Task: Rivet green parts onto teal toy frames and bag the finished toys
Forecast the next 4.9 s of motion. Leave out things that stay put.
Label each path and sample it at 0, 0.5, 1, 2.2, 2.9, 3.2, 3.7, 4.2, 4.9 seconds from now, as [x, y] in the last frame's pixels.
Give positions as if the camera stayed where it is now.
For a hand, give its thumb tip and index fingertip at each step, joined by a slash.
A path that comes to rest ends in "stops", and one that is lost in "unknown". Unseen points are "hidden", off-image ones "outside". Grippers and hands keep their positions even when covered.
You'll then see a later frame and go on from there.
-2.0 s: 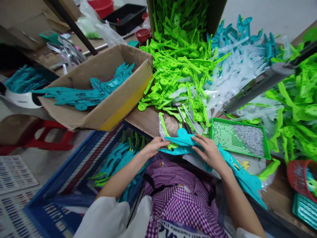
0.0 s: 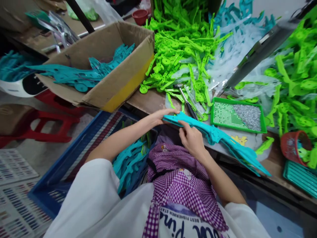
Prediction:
gray electric screwdriver: [258, 54] [258, 54] [258, 54] [253, 55] [275, 55] [260, 69] [265, 81] [260, 84] [273, 83]
green and clear bow tip: [265, 147] [266, 138] [274, 129] [277, 124] [278, 127] [268, 127] [266, 125] [271, 124] [267, 123]
left hand: [180, 114]/[180, 116] [178, 121]/[175, 120] [178, 119]/[176, 119] [178, 118]/[175, 119] stops
right hand: [182, 130]/[178, 123] [190, 135]/[186, 124] [187, 131]/[184, 120] [247, 66]/[288, 38] [242, 75]/[288, 56] [237, 80]/[236, 77] [256, 87]/[242, 88] [249, 91]/[237, 93] [269, 91]/[250, 91]

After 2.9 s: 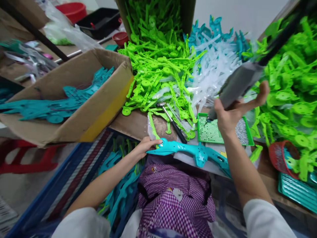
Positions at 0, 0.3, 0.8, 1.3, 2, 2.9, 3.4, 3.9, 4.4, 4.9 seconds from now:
teal toy bow frame: [201, 154] [199, 154] [199, 154] [201, 154] [200, 154] [190, 149] [188, 152] [193, 156] [187, 153] [183, 149]
gray electric screwdriver: [237, 87] [229, 100] [237, 113] [233, 112] [245, 114] [172, 127] [200, 125] [212, 129] [211, 167] [220, 202]
green and clear bow tip: [256, 155] [250, 156] [248, 155] [252, 154] [248, 153] [232, 159] [233, 160] [240, 161] [239, 176] hidden
left hand: [162, 142]/[161, 141] [163, 143]/[162, 142] [163, 143]/[162, 142] [162, 140]/[161, 141] [163, 140]/[162, 141] [163, 143]/[161, 141] [156, 142]/[159, 141] [153, 149]/[152, 151] [158, 137]/[152, 145] [162, 136]/[158, 144]
right hand: [213, 101]/[250, 84] [210, 106]/[210, 102] [227, 114]/[217, 111] [223, 115]/[214, 115] [240, 117]/[225, 113] [159, 141]/[157, 139] [188, 133]/[175, 125] [201, 140]/[188, 130] [213, 192]/[190, 154] [206, 215]/[188, 168]

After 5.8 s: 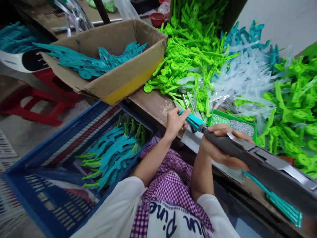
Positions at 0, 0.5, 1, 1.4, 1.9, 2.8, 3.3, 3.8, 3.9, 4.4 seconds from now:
teal toy bow frame: [202, 126] [200, 127] [199, 124] [199, 126] [205, 132] [213, 143] [218, 147] [215, 148] [214, 149] [209, 147]
gray electric screwdriver: [263, 162] [265, 160] [257, 152] [260, 160] [271, 155] [271, 64] stops
green and clear bow tip: [178, 106] [177, 105] [176, 103] [176, 105] [176, 107] [173, 112] [171, 110] [172, 114] stops
green and clear bow tip: hidden hidden hidden hidden hidden [264, 159] [269, 163] [270, 167] [267, 169] [262, 166]
left hand: [190, 109]/[183, 117] [187, 109]/[182, 117] [187, 108]/[181, 115] [188, 108]/[182, 116] [185, 112]/[179, 119] [179, 122]/[171, 127] [180, 131]/[185, 125] [172, 128]/[168, 128] [170, 128]/[167, 134] [168, 127]/[165, 134]
right hand: [243, 165]/[231, 133] [248, 168]/[239, 135] [240, 157]/[229, 127] [242, 166]/[232, 129] [264, 171]/[243, 133] [209, 128]/[229, 116] [187, 135]/[187, 125] [184, 137]/[185, 128] [183, 137]/[184, 130] [179, 138]/[178, 132]

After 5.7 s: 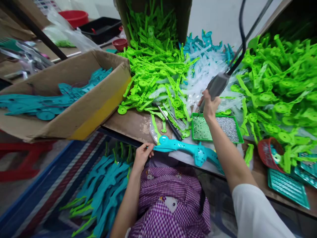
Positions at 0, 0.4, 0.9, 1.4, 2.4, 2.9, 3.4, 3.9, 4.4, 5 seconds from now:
teal toy bow frame: [200, 154] [202, 153] [200, 152] [198, 153] [193, 155] [197, 152] [202, 150] [201, 147] [195, 148] [197, 149]
gray electric screwdriver: [214, 89] [215, 91] [214, 93] [223, 97] [155, 130] [236, 107] [232, 101] [248, 98] [194, 118] [208, 113]
green and clear bow tip: [249, 155] [251, 152] [244, 149] [238, 156] [227, 165] [241, 148] [248, 139] [243, 133] [232, 145] [236, 145]
left hand: [154, 145]/[155, 147] [154, 145]/[152, 148] [154, 145]/[152, 149] [156, 143]/[154, 146] [156, 143]/[153, 146] [169, 152]/[166, 136] [178, 150]/[178, 140] [178, 149]/[175, 138] stops
right hand: [206, 89]/[204, 94] [205, 92]/[201, 98] [208, 93]/[204, 98] [218, 100]/[205, 101] [147, 138]/[151, 138] [224, 107]/[219, 106] [223, 104]/[217, 106] [239, 103]/[228, 100] [190, 130]/[182, 125] [200, 122]/[191, 120]

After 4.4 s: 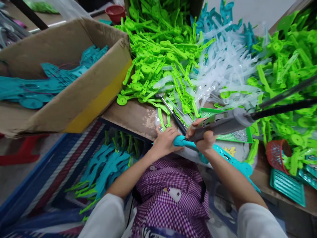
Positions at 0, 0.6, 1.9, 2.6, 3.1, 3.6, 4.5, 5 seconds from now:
teal toy bow frame: [206, 149] [208, 152] [213, 148] [213, 150] [209, 152] [207, 151] [211, 153] [208, 154]
gray electric screwdriver: [220, 124] [233, 117] [248, 112] [255, 111] [251, 126] [248, 102] [242, 51] [242, 51]
green and clear bow tip: [160, 120] [160, 121] [161, 119] [161, 119] [161, 122] [161, 123] [161, 128] [157, 128]
green and clear bow tip: [253, 153] [259, 153] [265, 148] [265, 148] [259, 151] [256, 151] [260, 157] [257, 155]
green plastic arm with disc: [130, 98] [130, 98] [130, 98] [130, 98] [130, 98] [130, 98] [130, 98] [141, 105]
left hand: [184, 148]/[181, 137] [184, 149]/[181, 136] [185, 147]/[182, 135] [186, 149]/[184, 135] [192, 147]/[192, 140] [192, 146]/[190, 139] [159, 123]/[150, 113] [147, 107]/[146, 111]
right hand: [208, 134]/[195, 125] [220, 125]/[205, 120] [236, 114]/[226, 113] [248, 112]/[233, 107] [234, 136]/[214, 126] unknown

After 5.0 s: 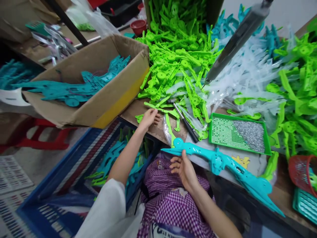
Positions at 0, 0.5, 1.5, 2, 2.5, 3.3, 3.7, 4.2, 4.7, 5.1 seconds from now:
teal toy bow frame: [216, 161] [224, 170] [214, 161] [218, 157] [227, 162] [230, 163] [222, 163] [208, 168] [190, 165] [184, 170]
green and clear bow tip: [168, 130] [170, 139] [161, 129] [177, 127] [179, 128] [177, 126] [167, 122] [159, 123] [154, 120] [152, 120]
green and clear bow tip: [271, 167] [278, 170] [288, 171] [269, 163] [290, 174] [310, 179] outside hidden hidden hidden
left hand: [160, 110]/[158, 113] [159, 125]/[156, 121] [167, 134]/[162, 129] [243, 191]/[234, 178] [268, 188]/[258, 178] [270, 191]/[256, 179] [256, 185]/[242, 171] [246, 188]/[240, 187] [249, 201]/[246, 191] [244, 212]/[241, 198]
right hand: [184, 150]/[175, 156] [188, 160]/[176, 168] [202, 176]/[196, 176] [267, 172]/[267, 174] [286, 184]/[283, 185] [304, 191]/[294, 176] outside/[294, 171] outside/[306, 192] unknown

